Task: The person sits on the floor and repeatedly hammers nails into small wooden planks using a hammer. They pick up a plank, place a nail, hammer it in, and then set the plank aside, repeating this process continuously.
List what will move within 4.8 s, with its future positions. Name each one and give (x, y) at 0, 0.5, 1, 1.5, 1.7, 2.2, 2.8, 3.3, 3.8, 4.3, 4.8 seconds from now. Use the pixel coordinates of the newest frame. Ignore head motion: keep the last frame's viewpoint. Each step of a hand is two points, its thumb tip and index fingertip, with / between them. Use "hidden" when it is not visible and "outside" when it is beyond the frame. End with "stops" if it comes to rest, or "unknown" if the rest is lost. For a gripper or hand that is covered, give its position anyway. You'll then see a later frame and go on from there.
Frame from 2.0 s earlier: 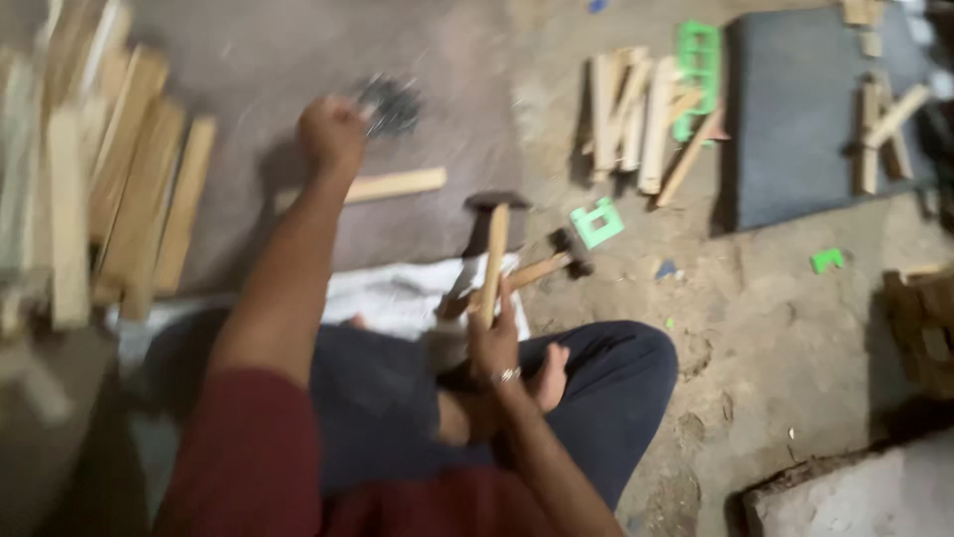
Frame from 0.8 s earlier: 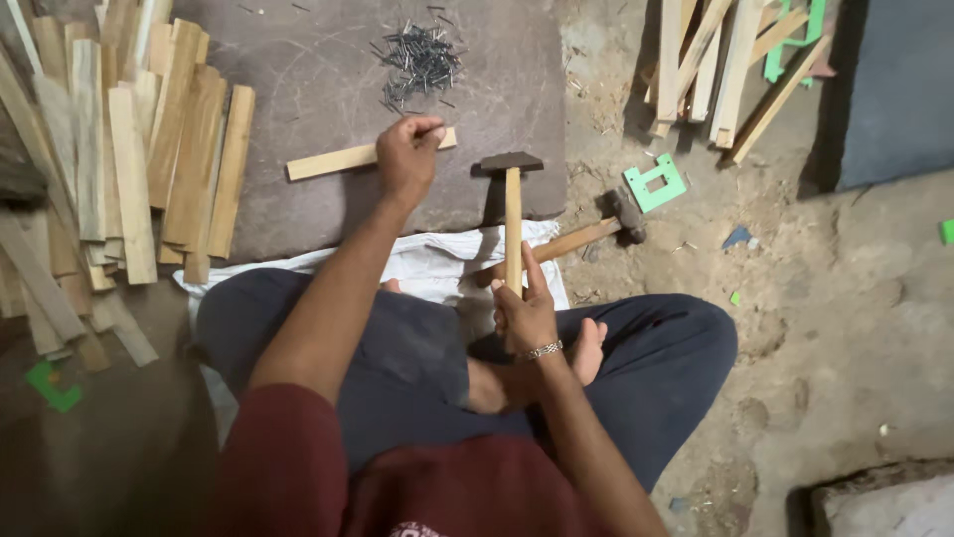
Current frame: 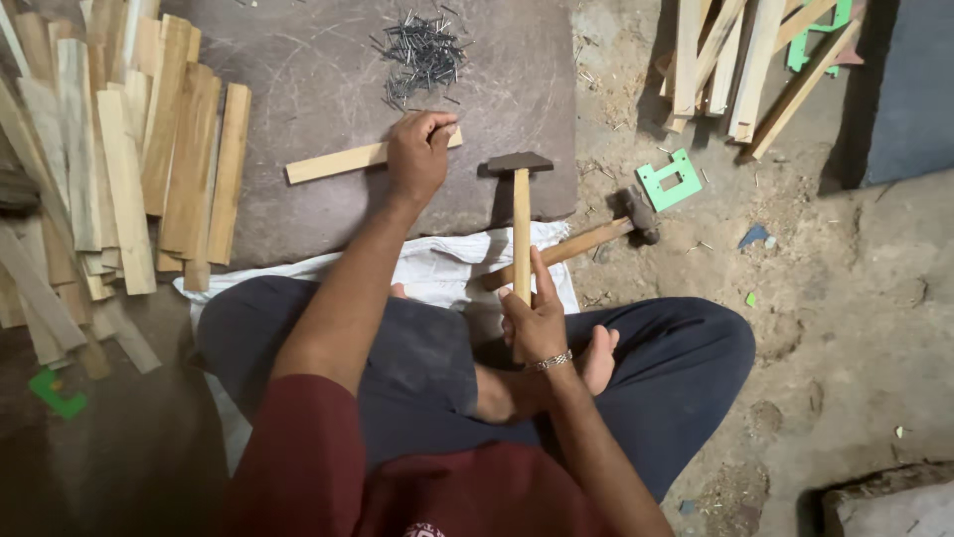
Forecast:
hammer with light wooden handle: (522, 228) (507, 164) (508, 131) (533, 225) (536, 223) (534, 226) (534, 226) (529, 218) (531, 219) (504, 190) (513, 222)
pale wooden plank: (374, 154) (365, 159) (368, 155) (387, 139) (388, 150) (373, 128) (386, 178) (401, 143) (401, 143) (392, 147) (353, 146)
small dark nail: hidden hidden hidden hidden hidden hidden hidden hidden (413, 63) (390, 149) (441, 126)
left hand: (451, 126)/(450, 118) (448, 136)/(432, 97) (435, 137)/(417, 81) (458, 127)/(458, 89) (474, 139)/(469, 113) (339, 83)/(295, 61) (419, 191)/(413, 163) (423, 115)/(415, 90) (414, 60)/(413, 58) (388, 145)/(392, 133) (444, 123)/(443, 114)
right hand: (503, 294)/(534, 248) (501, 261)/(521, 215) (498, 245)/(515, 202) (520, 288)/(541, 248) (516, 283)/(543, 245) (508, 278)/(541, 240) (508, 273)/(545, 238) (497, 283)/(536, 243) (506, 278)/(543, 239) (484, 263)/(513, 219) (492, 288)/(526, 246)

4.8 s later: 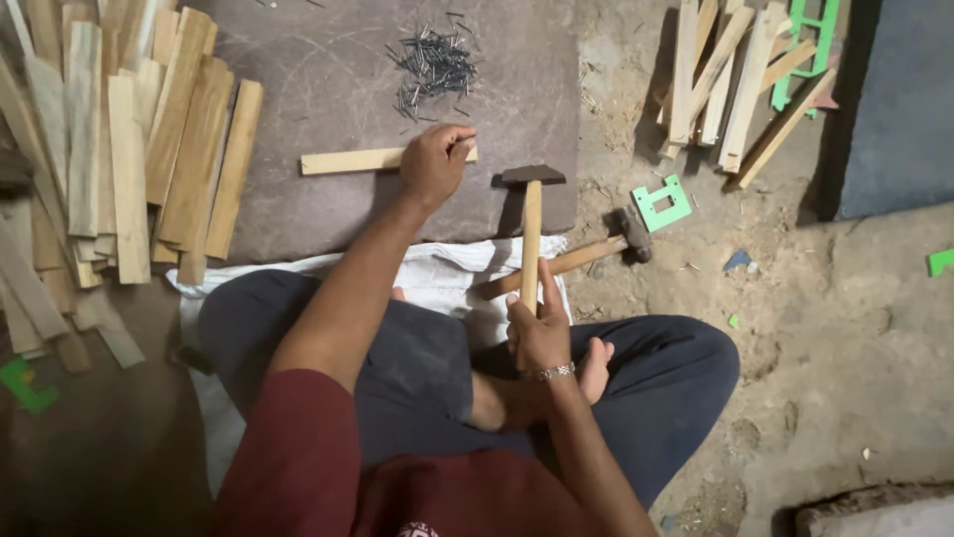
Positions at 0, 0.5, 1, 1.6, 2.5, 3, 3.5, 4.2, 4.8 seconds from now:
hammer with light wooden handle: (532, 239) (533, 237) (519, 187) (507, 203) (534, 248) (532, 254) (526, 257) (523, 246) (524, 245)
pale wooden plank: (388, 158) (392, 158) (389, 165) (387, 164) (551, 112) (744, 94) stops
orange-brown wooden plank: (234, 170) (234, 170) (234, 170) (234, 170) (234, 170) (234, 170) (218, 164) (398, 174) (406, 166)
left hand: (472, 142)/(470, 133) (472, 147)/(474, 136) (471, 159)/(459, 112) (453, 157)/(444, 103) (569, 106)/(561, 82) (472, 188)/(462, 148) (242, 161)/(229, 153) (394, 167)/(402, 161) (411, 126)/(405, 122)
right hand: (510, 301)/(542, 262) (512, 300)/(543, 259) (510, 274)/(526, 229) (509, 281)/(521, 236) (506, 299)/(516, 280) (505, 296)/(501, 293) (504, 299)/(504, 287) (507, 290)/(503, 286) (510, 286)/(499, 281)

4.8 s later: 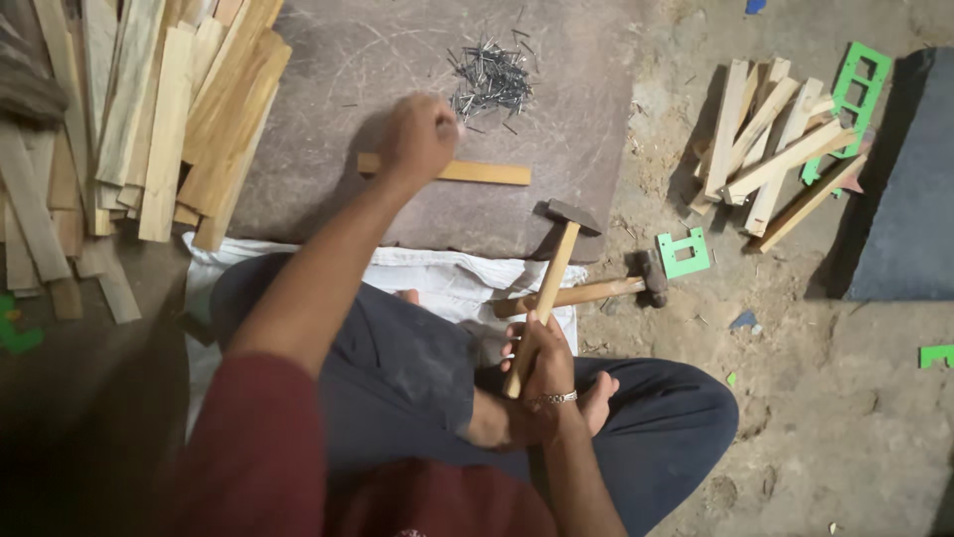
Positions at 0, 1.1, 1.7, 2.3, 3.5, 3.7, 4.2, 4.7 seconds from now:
hammer with light wooden handle: (555, 274) (566, 259) (554, 253) (549, 275) (594, 195) (524, 235) (552, 262) (551, 258)
orange-brown wooden plank: (444, 170) (448, 153) (426, 166) (422, 164) (418, 168) (405, 194) (438, 160) (475, 139)
small dark nail: (450, 125) hidden (485, 179) (504, 159) (496, 168) hidden hidden hidden
left hand: (458, 131)/(451, 125) (470, 148)/(464, 139) (486, 178)/(484, 171) (503, 159)/(505, 151) (485, 171)/(479, 114) (496, 183)/(487, 128) (528, 167)/(526, 145) (427, 123)/(409, 117)
right hand: (534, 314)/(522, 305) (544, 309)/(538, 297) (528, 302)/(545, 275) (537, 318)/(534, 296) (550, 278)/(566, 256) (517, 286)/(522, 267) (529, 305)/(559, 276) (524, 297)/(558, 265)

